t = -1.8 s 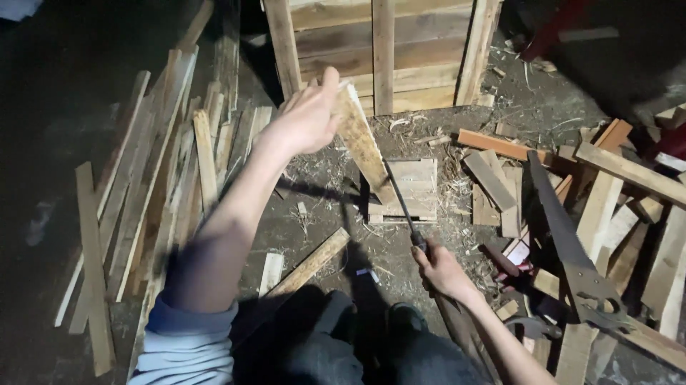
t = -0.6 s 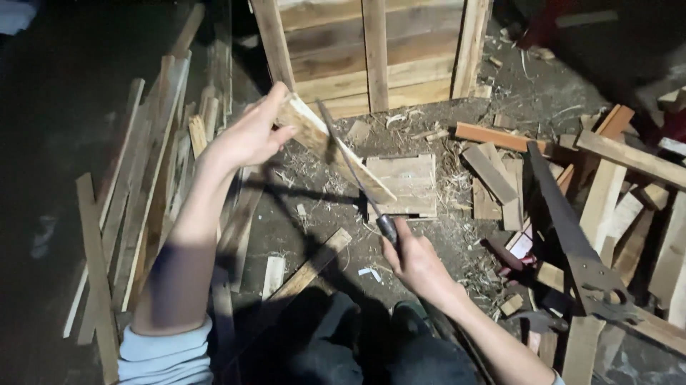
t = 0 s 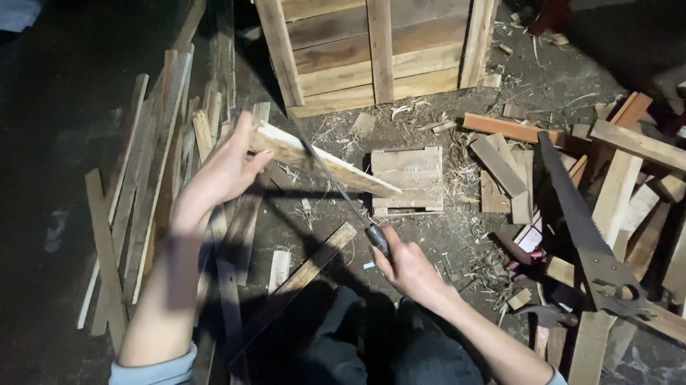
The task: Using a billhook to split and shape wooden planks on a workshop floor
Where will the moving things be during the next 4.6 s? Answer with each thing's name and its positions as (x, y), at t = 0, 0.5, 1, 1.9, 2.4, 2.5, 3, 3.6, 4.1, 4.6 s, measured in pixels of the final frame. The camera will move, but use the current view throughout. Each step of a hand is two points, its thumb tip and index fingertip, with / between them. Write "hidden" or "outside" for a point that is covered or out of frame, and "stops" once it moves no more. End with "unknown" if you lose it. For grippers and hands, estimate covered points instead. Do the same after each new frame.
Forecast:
pale mottled wooden plank: (324, 165) (321, 164) (318, 162) (336, 155) (373, 148) (370, 145) (354, 142) (350, 147) (366, 151) (372, 158)
long-handled billhook: (375, 235) (393, 234) (415, 238) (452, 255) (442, 262) stops
left hand: (265, 150)/(257, 128) (266, 153)/(252, 128) (267, 148)/(254, 123) (312, 113)/(304, 111) (394, 112)/(369, 78) (381, 94)/(351, 96) (349, 100)/(331, 94) (335, 100)/(316, 93) (366, 108)/(344, 100) (381, 114)/(362, 103)
right hand: (372, 251)/(375, 245) (388, 247)/(394, 245) (414, 245)/(420, 248) (451, 266)/(459, 256) (396, 178)/(397, 173) (397, 172)/(397, 169) (390, 174)/(390, 172) (397, 174)/(397, 170) (389, 171)/(387, 163) (396, 174)/(396, 170)

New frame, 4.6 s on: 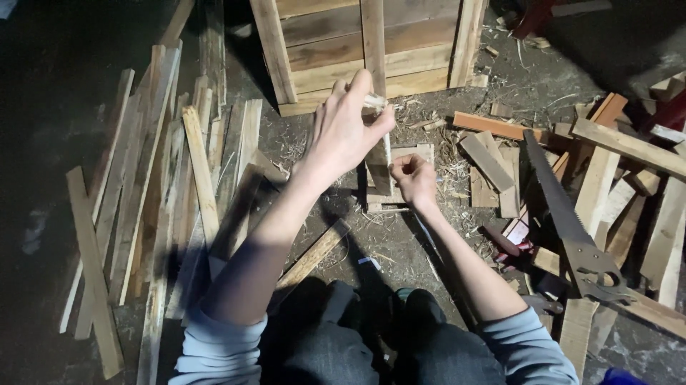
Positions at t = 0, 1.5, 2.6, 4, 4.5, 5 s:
pale mottled wooden plank: (378, 153) (363, 148) (358, 153) stops
long-handled billhook: (439, 257) (447, 224) (420, 222) (422, 217) stops
left hand: (388, 110)/(369, 99) (344, 142)/(333, 128) (343, 152)/(330, 142) (333, 154)/(319, 145) (329, 152)/(315, 144) (332, 158)/(317, 145)
right hand: (395, 171)/(395, 167) (431, 234)/(436, 235) (411, 235)/(415, 235) (412, 233)/(416, 241) (415, 230)/(418, 232) (415, 227)/(417, 235)

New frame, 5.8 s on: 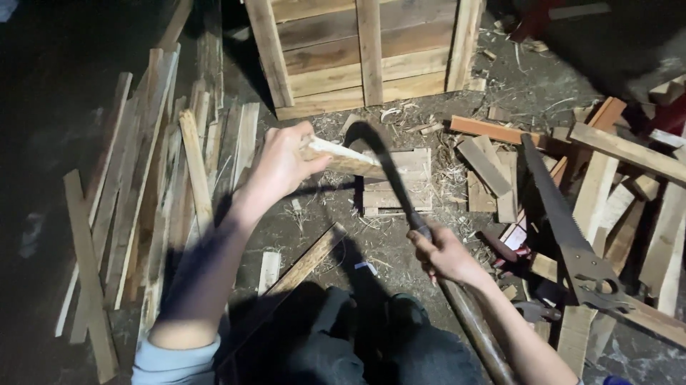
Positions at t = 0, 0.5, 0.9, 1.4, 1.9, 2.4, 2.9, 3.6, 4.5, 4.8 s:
pale mottled wooden plank: (349, 161) (349, 158) (356, 152) (368, 144) (380, 145) (382, 143) (369, 131) (382, 136) (400, 115) (399, 110)
long-handled billhook: (419, 227) (416, 231) (457, 240) (439, 269) (439, 269) (439, 269) (449, 267) (442, 284) stops
left hand: (330, 162)/(319, 149) (330, 155)/(316, 145) (338, 140)/(321, 127) (358, 129)/(352, 107) (365, 133)/(360, 122) (375, 130)/(369, 114) (362, 107)/(337, 76) (375, 128)/(371, 99) (417, 69)/(395, 26) (426, 48)/(389, 42)
right hand: (410, 231)/(412, 240) (416, 246)/(417, 250) (440, 246)/(452, 250) (432, 215)/(442, 199) (401, 155)/(400, 150) (399, 156)/(401, 152) (428, 216)/(431, 212) (375, 149)/(378, 105) (401, 101)/(399, 70) (401, 92)/(398, 89)

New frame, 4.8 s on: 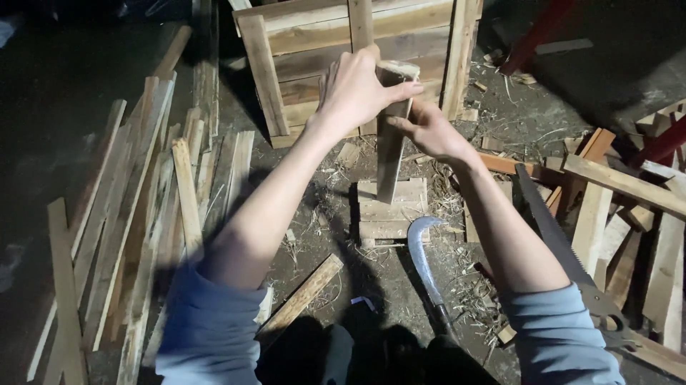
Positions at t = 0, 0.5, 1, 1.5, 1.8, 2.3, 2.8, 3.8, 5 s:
pale mottled wooden plank: (391, 141) (386, 156) (378, 167) (374, 175) (364, 176) (371, 181) (371, 181) (374, 178) (369, 174)
left hand: (416, 85)/(380, 78) (391, 111)/(390, 101) (379, 122)/(371, 119) (379, 139)/(366, 139) (367, 142)/(351, 145) (373, 146)/(357, 147) (369, 145)/(364, 140) (371, 141)/(370, 134) (363, 135)/(360, 129)
right hand: (393, 124)/(390, 120) (386, 140)/(381, 124) (389, 117)/(389, 100) (388, 127)/(391, 125) (430, 127)/(429, 115) (392, 129)/(391, 123) (409, 139)/(409, 138) (394, 144)/(394, 141) (386, 157)/(387, 151)

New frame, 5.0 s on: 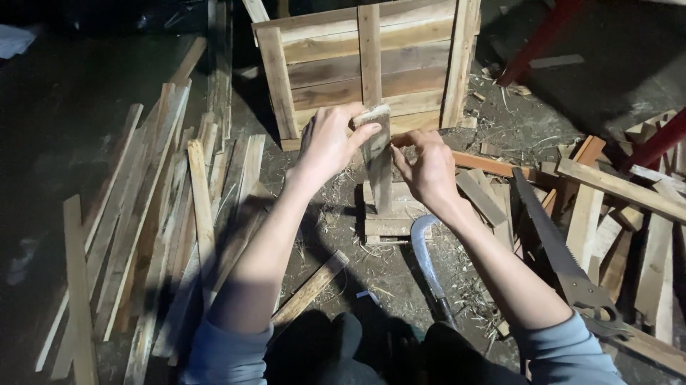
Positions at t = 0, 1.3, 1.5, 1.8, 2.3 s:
pale mottled wooden plank: (378, 164) (364, 174) (369, 174) (409, 174) (414, 201)
left hand: (374, 127)/(371, 121) (363, 142)/(349, 147) (372, 151)/(361, 133) (374, 189)/(357, 151) (300, 234)/(298, 206)
right hand: (394, 151)/(395, 145) (388, 201)/(399, 163) (353, 185)/(372, 135) (422, 154)/(431, 128) (534, 170)/(507, 161)

